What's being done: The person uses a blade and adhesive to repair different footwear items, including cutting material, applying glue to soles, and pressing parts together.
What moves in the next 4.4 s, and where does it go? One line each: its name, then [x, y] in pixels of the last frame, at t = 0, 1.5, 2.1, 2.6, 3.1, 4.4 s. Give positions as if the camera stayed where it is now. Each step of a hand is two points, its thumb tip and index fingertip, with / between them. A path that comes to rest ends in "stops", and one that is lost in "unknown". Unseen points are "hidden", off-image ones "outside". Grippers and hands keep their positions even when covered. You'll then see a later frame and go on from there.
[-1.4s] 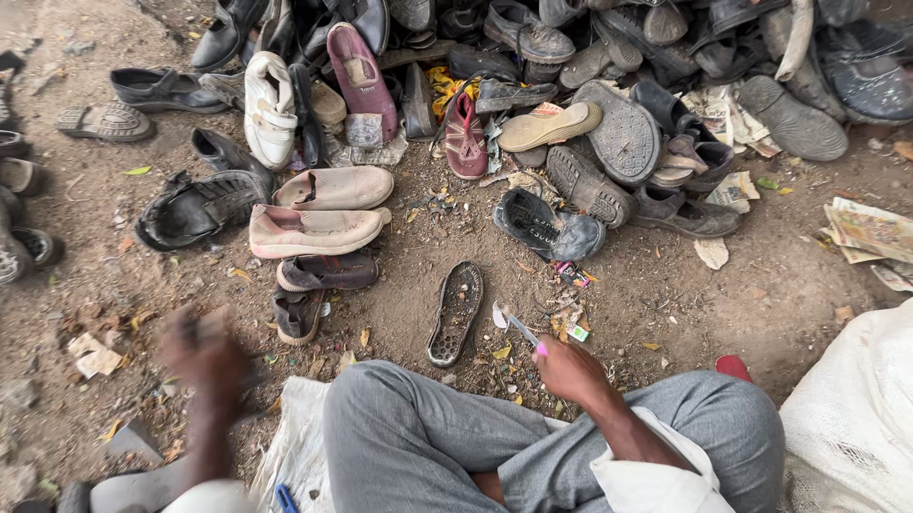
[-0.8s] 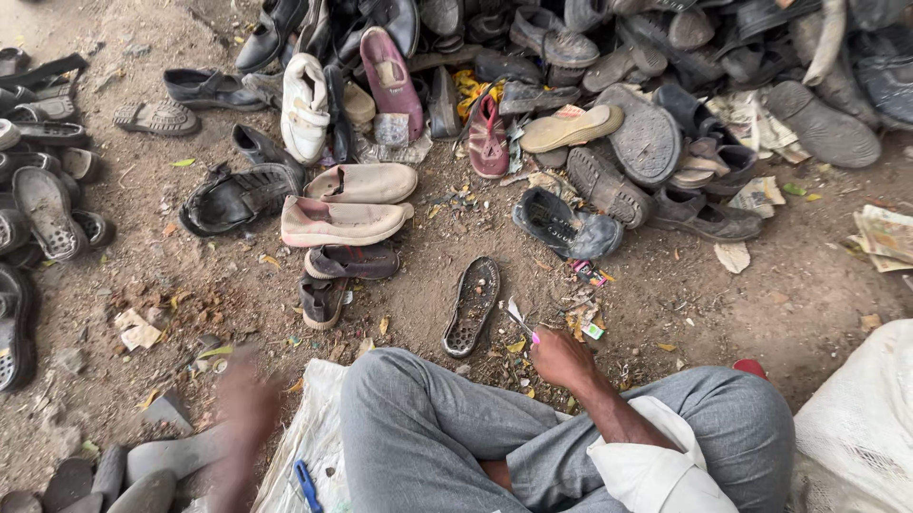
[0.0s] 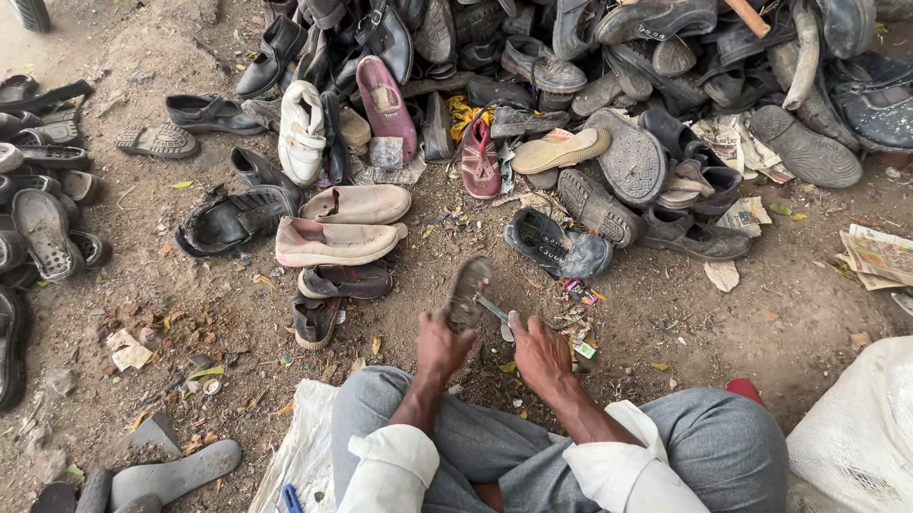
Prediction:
pink-handled knife: [496, 312] [543, 309] [544, 319] [550, 296] [511, 321] [504, 343]
detached dark shoe sole: [465, 299] [428, 286] hidden hidden hidden hidden
dusty black lace-up shoe: [558, 245] [558, 245] [558, 245] [520, 269] [503, 289] [501, 291]
left hand: [468, 333]/[442, 314] [409, 328]/[381, 296] [466, 244]/[471, 236] [500, 297]/[493, 295] [487, 331]/[481, 325] [491, 331]/[482, 328]
right hand: [525, 330]/[517, 310] [552, 324]/[549, 303] [572, 337]/[565, 328] [567, 317]/[568, 307] [530, 336]/[533, 345] [518, 373]/[523, 366]

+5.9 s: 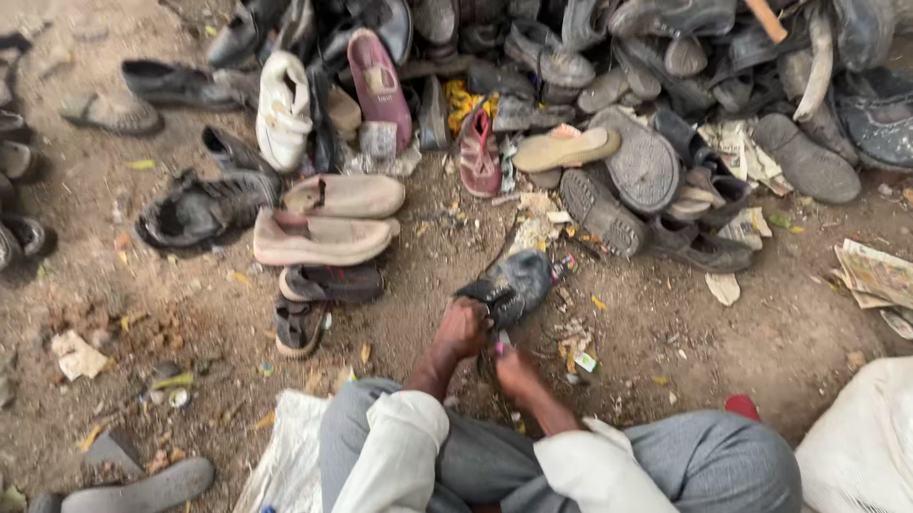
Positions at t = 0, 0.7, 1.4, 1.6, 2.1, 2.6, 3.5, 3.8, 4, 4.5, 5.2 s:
pink-handled knife: [501, 339] [495, 353] [495, 328] [498, 337] [495, 358] [495, 350] [497, 331] [492, 348] [492, 342] [503, 344] [505, 318]
dusty black lace-up shoe: [505, 291] [486, 274] [471, 264] [473, 261] [472, 265] [472, 255] [448, 261] [448, 265] [451, 267] [441, 278] [438, 300]
left hand: [488, 321]/[484, 321] [497, 316]/[491, 315] [496, 312]/[494, 306] [497, 307]/[494, 302] [502, 305]/[500, 296] [503, 300]/[502, 291] [486, 303]/[480, 278] [485, 297]/[482, 277] [485, 298]/[482, 279] [501, 313]/[479, 278] [493, 322]/[471, 277]
right hand: [500, 352]/[492, 360] [493, 362]/[491, 383] [499, 340]/[498, 353] [496, 349]/[493, 352] [489, 367]/[486, 372] [488, 362]/[489, 375] [492, 340]/[496, 349] [488, 355]/[489, 366] [489, 361]/[490, 363] [502, 356]/[503, 364] [504, 331]/[512, 343]

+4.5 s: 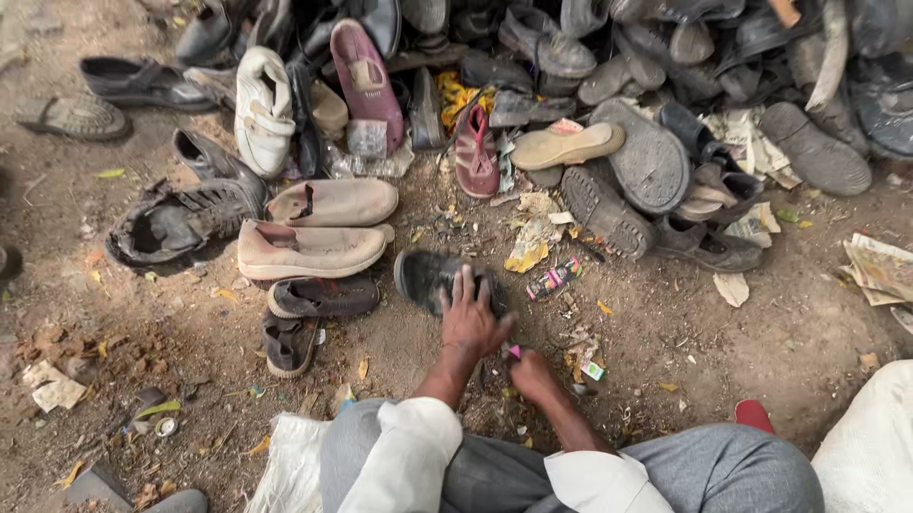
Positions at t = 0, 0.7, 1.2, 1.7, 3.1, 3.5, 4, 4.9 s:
pink-handled knife: [512, 348] [514, 322] [515, 337] [511, 329] [502, 342] [497, 348] [494, 332] [498, 375]
dusty black lace-up shoe: [448, 285] [445, 308] [449, 298] [448, 291] [452, 319] [452, 308] [457, 307] [461, 316]
left hand: [511, 320]/[487, 283] [503, 329]/[478, 281] [504, 322]/[484, 280] [505, 313]/[485, 278] [498, 303]/[478, 279] [494, 285]/[479, 288] [481, 281]/[469, 295] [481, 285]/[472, 301]
right hand: [512, 360]/[513, 368] [513, 335]/[522, 347] [516, 351]/[520, 367] [508, 346]/[510, 358] [499, 352]/[497, 365] [492, 357]/[497, 368] [491, 342]/[498, 349] [499, 392]/[504, 407]

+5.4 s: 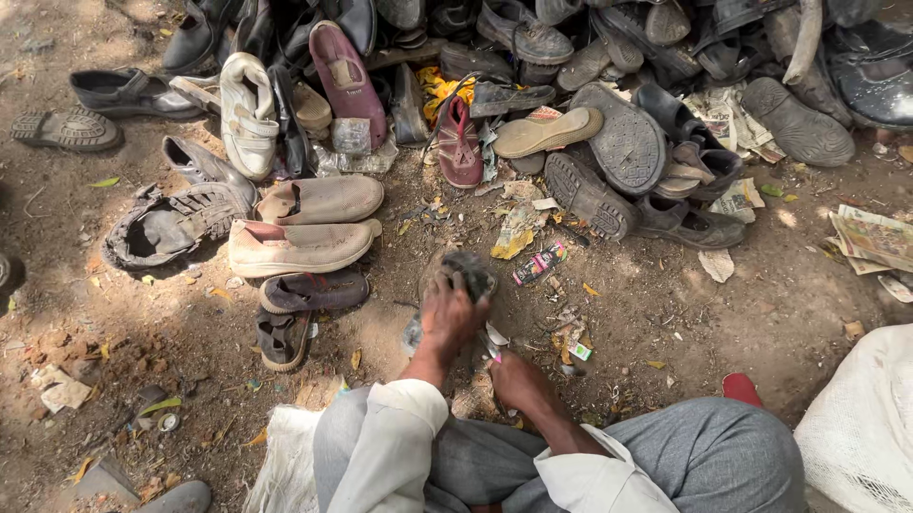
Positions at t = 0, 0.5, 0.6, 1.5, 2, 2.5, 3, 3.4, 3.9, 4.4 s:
pink-handled knife: [494, 349] [472, 323] [473, 321] [473, 337] [475, 353] [469, 359] [468, 357] [475, 349] [473, 305] [462, 309]
dusty black lace-up shoe: [451, 299] [448, 296] [449, 295] [448, 297] [444, 308] [446, 305] [446, 301] [449, 296] [427, 294] [437, 296]
left hand: [485, 301]/[460, 273] [445, 265]/[430, 284] [445, 264]/[429, 286] [473, 276]/[462, 283] [470, 273]/[460, 276] [468, 273]/[459, 277] [472, 268]/[458, 285] [482, 304]/[439, 262] [440, 278]/[426, 269] [441, 278]/[434, 268]
right hand: [497, 363]/[502, 372] [477, 341]/[483, 351] [472, 336]/[479, 353] [473, 339]/[473, 356] [476, 358]/[484, 381] [463, 364]/[466, 382] [471, 367]/[476, 385] [481, 359]/[492, 371] [487, 327]/[490, 337] [471, 327]/[478, 343]

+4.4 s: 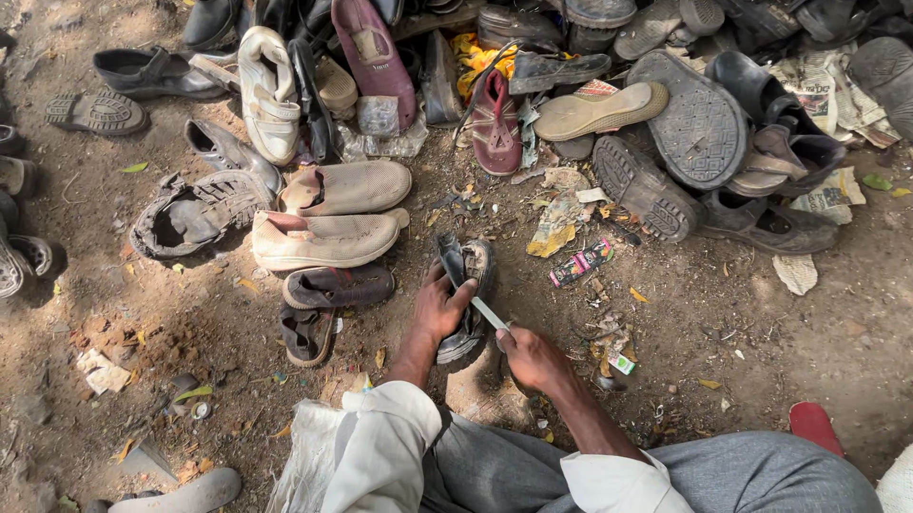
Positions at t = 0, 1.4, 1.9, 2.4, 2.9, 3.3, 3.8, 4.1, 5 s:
pink-handled knife: [491, 316] [524, 340] [508, 347] [502, 365] [498, 371] [497, 390] [528, 343] [532, 347] [522, 330]
dusty black lace-up shoe: [464, 302] [474, 305] [476, 302] [476, 308] [468, 299] [473, 310] [461, 325] [462, 323] [453, 304]
left hand: [469, 285]/[462, 271] [486, 286]/[471, 282] [491, 290]/[473, 280] [491, 290]/[473, 273] [486, 285]/[461, 275] [485, 289]/[463, 277] [479, 341]/[466, 346] [511, 316]/[491, 310] [488, 289]/[474, 288]
right hand: [500, 337]/[507, 353] [536, 357]/[542, 356] [516, 358]/[518, 368] [498, 363]/[502, 385] [495, 382]/[505, 399] [490, 391]/[494, 408] [527, 356]/[541, 360] [532, 357]/[547, 365] [527, 346]/[545, 358]

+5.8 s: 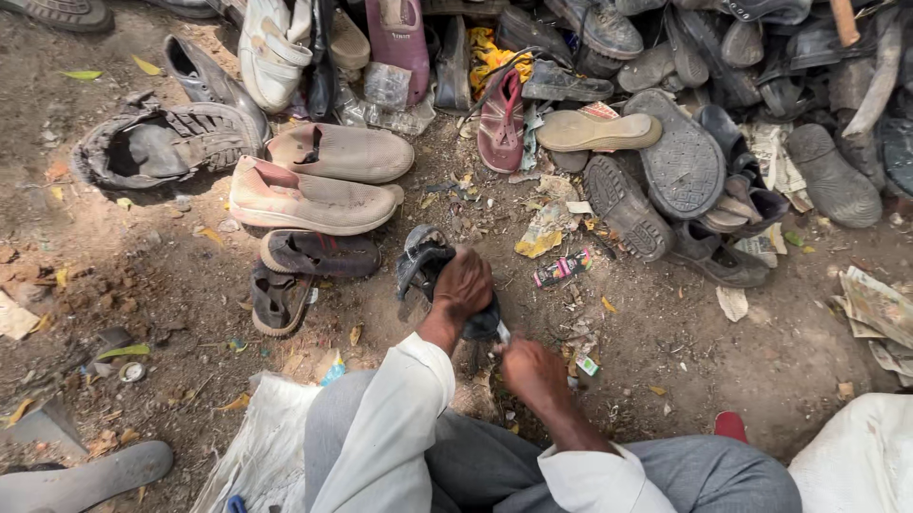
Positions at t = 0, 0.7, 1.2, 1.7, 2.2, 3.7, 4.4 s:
pink-handled knife: [504, 333] [490, 345] [491, 344] [509, 309] [519, 322] [492, 286] [479, 270]
dusty black lace-up shoe: [448, 285] [445, 286] [443, 287] [443, 326] [435, 322] [431, 293] [431, 293]
left hand: [486, 275]/[475, 266] [486, 273]/[472, 269] [476, 273]/[464, 269] [501, 299]/[492, 272] [500, 298]/[493, 277] [466, 249]/[454, 232] [470, 251]/[455, 236]
right hand: [510, 354]/[514, 358] [488, 360]/[498, 358] [490, 358]/[497, 362] [512, 320]/[522, 327] [519, 335]/[527, 340] [506, 309]/[514, 317] [496, 296]/[507, 312]

